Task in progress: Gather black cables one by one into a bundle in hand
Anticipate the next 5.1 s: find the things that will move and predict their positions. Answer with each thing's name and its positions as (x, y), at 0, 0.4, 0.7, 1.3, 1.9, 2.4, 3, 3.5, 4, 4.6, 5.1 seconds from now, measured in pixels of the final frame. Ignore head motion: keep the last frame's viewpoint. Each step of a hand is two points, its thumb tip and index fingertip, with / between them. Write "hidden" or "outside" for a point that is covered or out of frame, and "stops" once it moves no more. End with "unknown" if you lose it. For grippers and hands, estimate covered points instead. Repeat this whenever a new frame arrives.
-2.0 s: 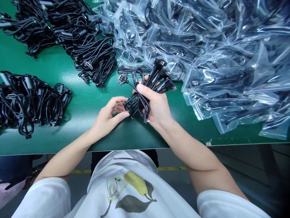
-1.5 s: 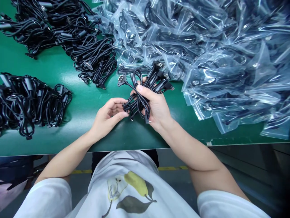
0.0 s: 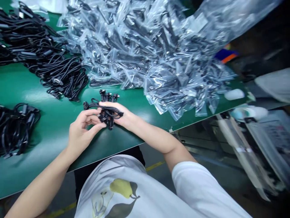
bundle of black cables: (107, 111) (112, 106) (112, 103) (61, 42) (38, 52) stops
coiled black cable: hidden hidden hidden hidden hidden hidden hidden outside (50, 127) (96, 115) (103, 113)
left hand: (105, 123)/(99, 113) (105, 119)/(99, 111) (103, 122)/(102, 112) (51, 150)/(55, 145) (51, 148)/(57, 142) (53, 163)/(51, 158) outside/(0, 157) outside (57, 134)/(50, 130) (69, 116)/(63, 106) (91, 111)/(90, 102)
right hand: (99, 104)/(100, 105) (102, 99)/(103, 99) (101, 99)/(104, 94) (42, 54)/(24, 27) (41, 75)/(23, 60) unknown

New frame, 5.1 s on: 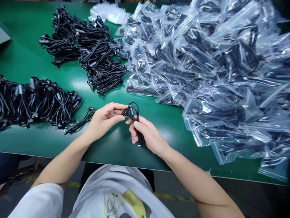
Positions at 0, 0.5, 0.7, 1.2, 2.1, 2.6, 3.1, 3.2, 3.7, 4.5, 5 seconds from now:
coiled black cable: (135, 123) (134, 129) (134, 129) (133, 132) (133, 128) (131, 129) (130, 129) (131, 130) (155, 111) (160, 116) (157, 112)
left hand: (126, 117)/(126, 108) (124, 117)/(127, 109) (124, 117)/(127, 109) (124, 116)/(127, 111) (127, 118)/(123, 111) (127, 119)/(121, 111) (125, 119)/(121, 112) (125, 118)/(121, 112) (139, 142)/(136, 135) (141, 138)/(132, 135) (132, 129)/(130, 128)
right hand: (133, 121)/(128, 123) (130, 122)/(125, 128) (129, 123)/(124, 129) (126, 131)/(122, 134) (131, 125)/(123, 132) (130, 127)/(123, 134) (130, 129)/(122, 135) (130, 129)/(122, 135) (155, 107)/(143, 113) (152, 122)/(139, 120) (148, 112)/(143, 112)

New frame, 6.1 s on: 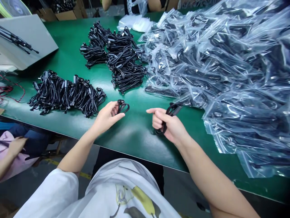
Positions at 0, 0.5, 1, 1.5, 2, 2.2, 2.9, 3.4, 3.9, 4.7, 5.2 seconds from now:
coiled black cable: (168, 116) (166, 118) (167, 116) (153, 128) (151, 132) (150, 131) (163, 118) (177, 113) (179, 113) stops
coiled black cable: (121, 108) (147, 117) (150, 116) (144, 114) (143, 114) (143, 114) (147, 113) (166, 106) (170, 104) (172, 112) (172, 111)
left hand: (121, 114)/(119, 108) (149, 109)/(143, 108) (146, 112)/(144, 106) (146, 112)/(145, 108) (146, 112)/(142, 108) (145, 112)/(144, 109) (145, 111)/(145, 101) (153, 128)/(150, 123) (152, 124)/(147, 119) (150, 125)/(143, 118) (150, 125)/(144, 119)
right hand: (155, 110)/(149, 111) (145, 116)/(142, 115) (148, 115)/(145, 118) (145, 119)/(145, 119) (146, 120)/(145, 118) (146, 119)/(146, 116) (147, 115)/(148, 116) (163, 103)/(164, 106) (168, 102)/(164, 98) (169, 113)/(164, 108) (171, 112)/(169, 107)

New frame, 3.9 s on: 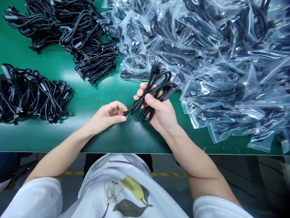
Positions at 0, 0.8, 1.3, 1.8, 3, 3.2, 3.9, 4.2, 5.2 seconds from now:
coiled black cable: (156, 103) (156, 108) (155, 107) (149, 109) (130, 124) (130, 126) (143, 111) (146, 110) (153, 105)
coiled black cable: (146, 93) (149, 103) (149, 101) (148, 106) hidden hidden hidden hidden hidden
coiled black cable: hidden hidden hidden (43, 100) (116, 108) (115, 108) (128, 104) (134, 101) (142, 99)
left hand: (130, 120)/(125, 113) (128, 121)/(120, 114) (128, 121)/(121, 115) (69, 102)/(57, 96) (114, 103)/(113, 96) (112, 103)/(116, 93) (119, 108)/(123, 98) (128, 124)/(126, 117) (125, 120)/(125, 117)
right hand: (143, 91)/(139, 86) (145, 107)/(140, 100) (146, 105)/(144, 97) (132, 111)/(134, 106) (127, 114)/(117, 108) (128, 113)/(117, 106) (125, 113)/(125, 109) (131, 103)/(125, 98) (139, 102)/(132, 96)

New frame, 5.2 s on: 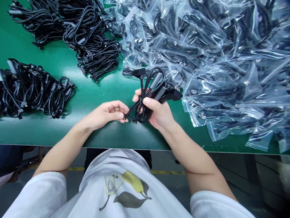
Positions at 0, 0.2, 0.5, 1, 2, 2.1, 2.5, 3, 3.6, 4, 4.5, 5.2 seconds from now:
coiled black cable: (155, 102) (154, 102) (155, 102) (149, 105) (132, 116) (132, 118) (133, 117) (133, 117) (149, 106) (150, 105) (151, 101) (141, 113)
coiled black cable: hidden hidden hidden hidden (121, 114) (121, 118) (122, 118) (122, 116) (141, 99) (143, 97) (144, 96) (133, 110)
left hand: (127, 116)/(127, 113) (127, 116)/(127, 113) (127, 117)/(126, 113) (128, 121)/(126, 115) (124, 109)/(117, 97) (124, 110)/(118, 101) (120, 107)/(118, 99) (109, 97)/(118, 92) (127, 121)/(128, 117) (132, 131)/(131, 116) (137, 124)/(132, 116) (67, 104)/(60, 97)
right hand: (142, 98)/(134, 92) (141, 98)/(133, 92) (141, 98)/(134, 93) (139, 99)/(132, 95) (119, 120)/(117, 117) (118, 123)/(116, 120) (120, 122)/(117, 116) (121, 118)/(118, 114) (142, 97)/(134, 93) (144, 89)/(139, 88) (146, 89)/(142, 87) (128, 123)/(126, 107)

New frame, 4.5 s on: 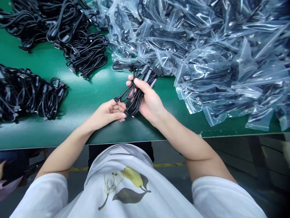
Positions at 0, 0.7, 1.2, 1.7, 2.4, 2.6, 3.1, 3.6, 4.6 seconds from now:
coiled black cable: (142, 92) (128, 103) (128, 104) (138, 93) (128, 98) (127, 102) (127, 100) (129, 99) (125, 103)
coiled black cable: (134, 88) (121, 101) hidden hidden hidden hidden hidden hidden hidden
coiled black cable: hidden (48, 98) (52, 86) (124, 103) (121, 110) (120, 113) (112, 103) (114, 101) (114, 104)
left hand: (129, 116)/(125, 109) (62, 104)/(55, 99) (50, 95)/(52, 93) (112, 94)/(113, 88) (109, 99)/(112, 94) (108, 99)/(109, 100) (102, 89)/(104, 92) (102, 93)/(104, 91) (105, 94)/(102, 87)
right hand: (135, 80)/(131, 78) (116, 114)/(115, 99) (114, 110)/(113, 102) (120, 96)/(121, 93) (114, 103)/(117, 102) (112, 109)/(116, 107) (111, 113)/(114, 102) (113, 107)/(116, 101) (111, 108)/(114, 104)

